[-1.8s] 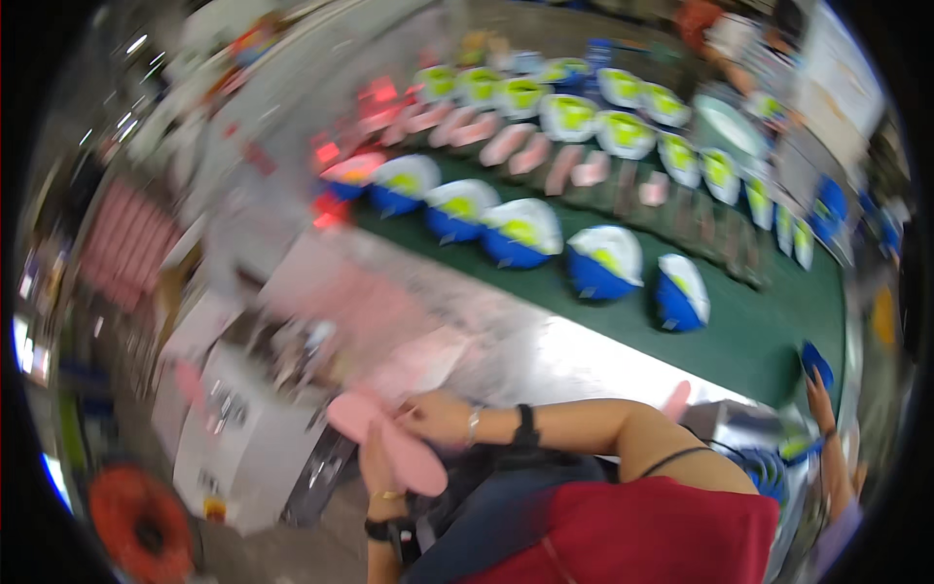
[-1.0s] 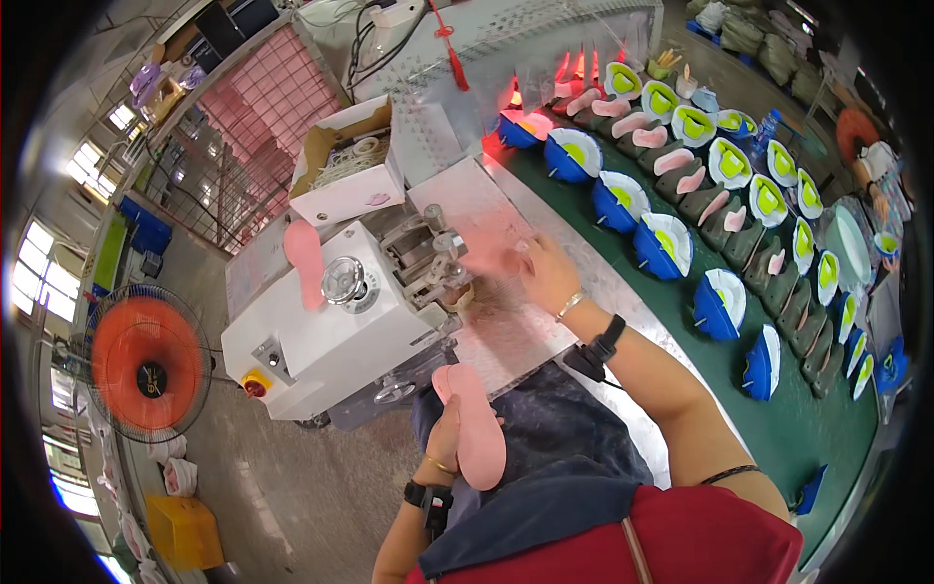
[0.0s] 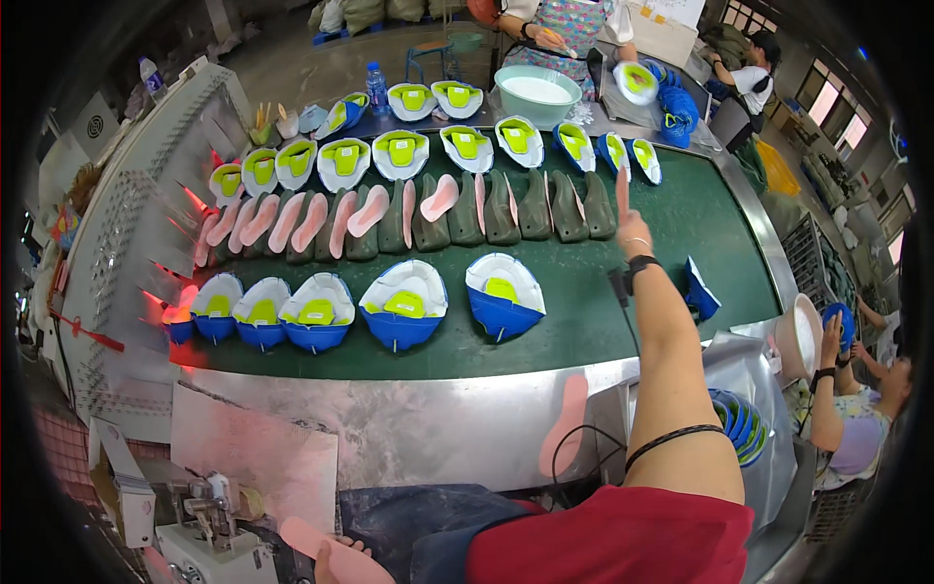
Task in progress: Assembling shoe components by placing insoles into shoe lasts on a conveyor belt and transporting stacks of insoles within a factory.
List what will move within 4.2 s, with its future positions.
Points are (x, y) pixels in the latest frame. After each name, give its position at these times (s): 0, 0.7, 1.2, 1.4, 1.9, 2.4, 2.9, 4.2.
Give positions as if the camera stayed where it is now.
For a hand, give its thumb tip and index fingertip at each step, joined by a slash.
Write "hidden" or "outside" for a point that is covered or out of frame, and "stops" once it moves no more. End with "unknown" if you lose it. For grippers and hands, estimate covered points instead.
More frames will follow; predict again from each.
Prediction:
pink insole: (623, 196) (567, 208) hidden hidden hidden hidden hidden hidden
thin stack of pink insoles: (336, 556) (321, 554) (299, 438) (337, 401) (322, 383) (147, 513) hidden hidden
left hand: (326, 547)/(341, 538) (309, 546)/(322, 531) (198, 569)/(190, 558) (130, 539)/(129, 536) (136, 508)/(137, 513) (113, 539)/(118, 543) unknown
right hand: (622, 220)/(625, 214) (358, 418)/(362, 418) (303, 444)/(302, 427) (358, 409)/(349, 396) (340, 397)/(337, 381) (157, 525)/(149, 512) unknown

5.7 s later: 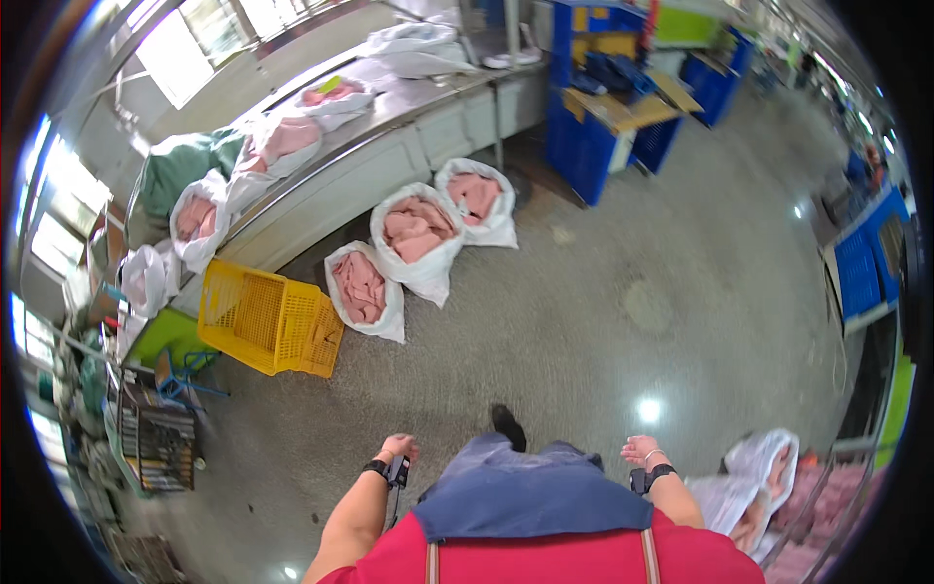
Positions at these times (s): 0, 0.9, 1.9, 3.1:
large stack of pink insoles: hidden (427, 245) (427, 235) (409, 258)
left hand: (412, 440)/(415, 444) (420, 232)/(418, 237) (412, 237)/(409, 241) (404, 259)/(409, 257)
right hand: (631, 438)/(627, 439) (444, 267)/(447, 270) (445, 226)/(439, 234) (434, 186)/(444, 207)

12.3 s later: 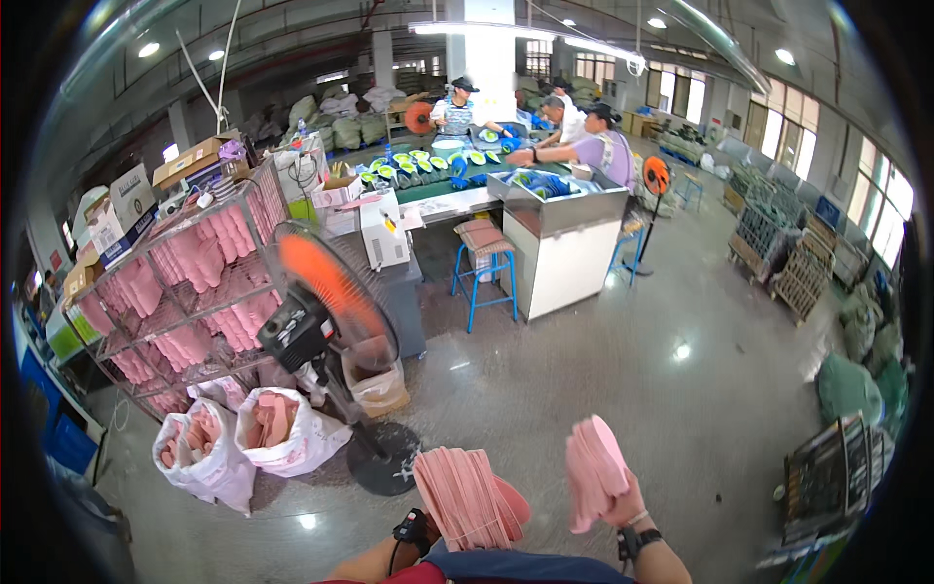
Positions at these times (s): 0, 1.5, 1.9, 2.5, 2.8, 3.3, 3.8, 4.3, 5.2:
large stack of pink insoles: hidden hidden hidden (405, 194) (417, 203) (417, 199) (418, 190) (420, 189) (425, 187)
stack of pink insoles: (595, 472) (461, 203) (449, 199) (457, 198) stops
right hand: (626, 467)/(600, 462) (464, 192)/(462, 204) (453, 205)/(458, 200) (412, 186)/(410, 189) (419, 191)/(417, 199) (430, 188)/(429, 197) (436, 174)/(432, 183) (428, 169)/(424, 180) (436, 196)/(427, 206)

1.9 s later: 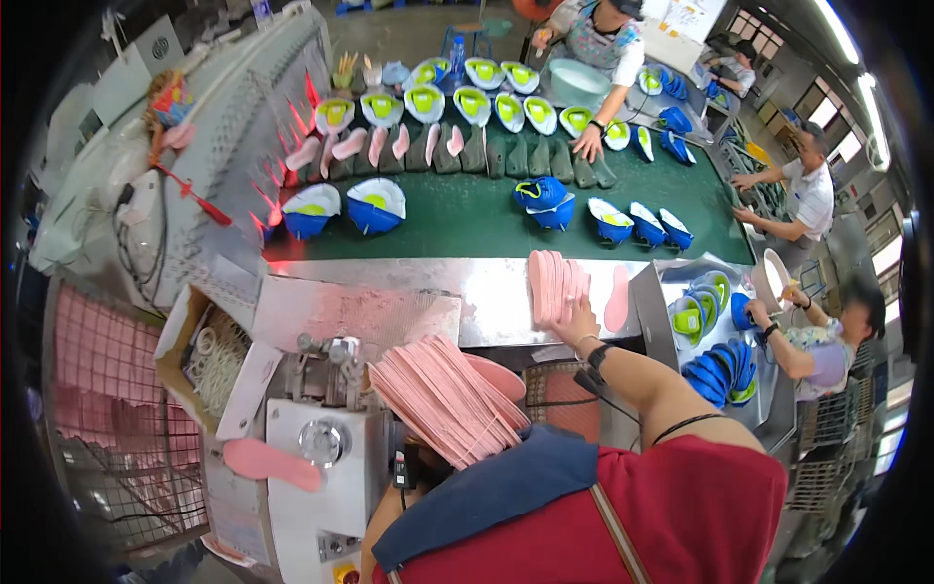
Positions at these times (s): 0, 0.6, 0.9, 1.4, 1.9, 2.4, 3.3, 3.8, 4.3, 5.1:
large stack of pink insoles: hidden (447, 299) (476, 292) (475, 298) (485, 289) (495, 287) (513, 283) stops
stack of pink insoles: (556, 288) (574, 299) stops
bundle of pink insoles: hidden hidden hidden (526, 289) (550, 259) (528, 281) (510, 389) (511, 410) (514, 433) (501, 435)
small stack of pink insoles: hidden hidden hidden hidden hidden hidden hidden (513, 378) (454, 336) (481, 345)
right hand: (556, 322)/(574, 301) (472, 281)/(467, 260) (491, 273)/(481, 272) (523, 276)/(511, 286) (554, 237)/(534, 251) (539, 245)/(515, 268) (525, 385)/(494, 362) (527, 385)/(497, 377) (470, 357)/(456, 314) (477, 378)/(459, 367)

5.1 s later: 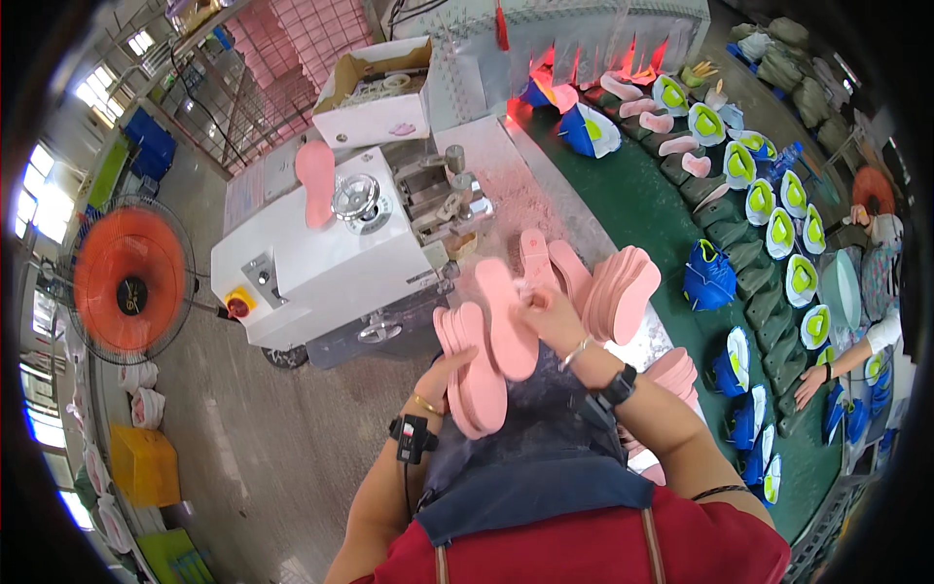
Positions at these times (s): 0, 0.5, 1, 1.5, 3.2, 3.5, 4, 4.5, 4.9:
bundle of pink insoles: (470, 369) (471, 411) (463, 398) (476, 382) (454, 409) (453, 404) (469, 388) (493, 379) (472, 382)
pink insole: (505, 318) (499, 192) (552, 156) (735, 228) (728, 200) stops
pink insole: hidden hidden hidden hidden (502, 201) (587, 156) (745, 229) (763, 218) (763, 218)
blue laced shoe upper: (711, 272) (711, 272) (711, 272) (711, 272) (711, 272) (711, 272) (711, 272) (720, 257) (707, 219)
left hand: (472, 350)/(485, 345) (472, 400)/(488, 382) (464, 396)/(486, 393) (469, 372)/(484, 368) (469, 398)/(480, 393) (466, 387)/(481, 385) (462, 373)/(477, 371) (486, 371)/(501, 368) (465, 377)/(478, 370)
right hand: (514, 312)/(514, 291) (512, 222)/(518, 214) (533, 176)/(523, 171) (709, 236)/(714, 240) (527, 214)/(532, 205) (607, 178)/(605, 180) (732, 243)/(735, 242) (694, 235)/(699, 208) (699, 198)/(707, 171)

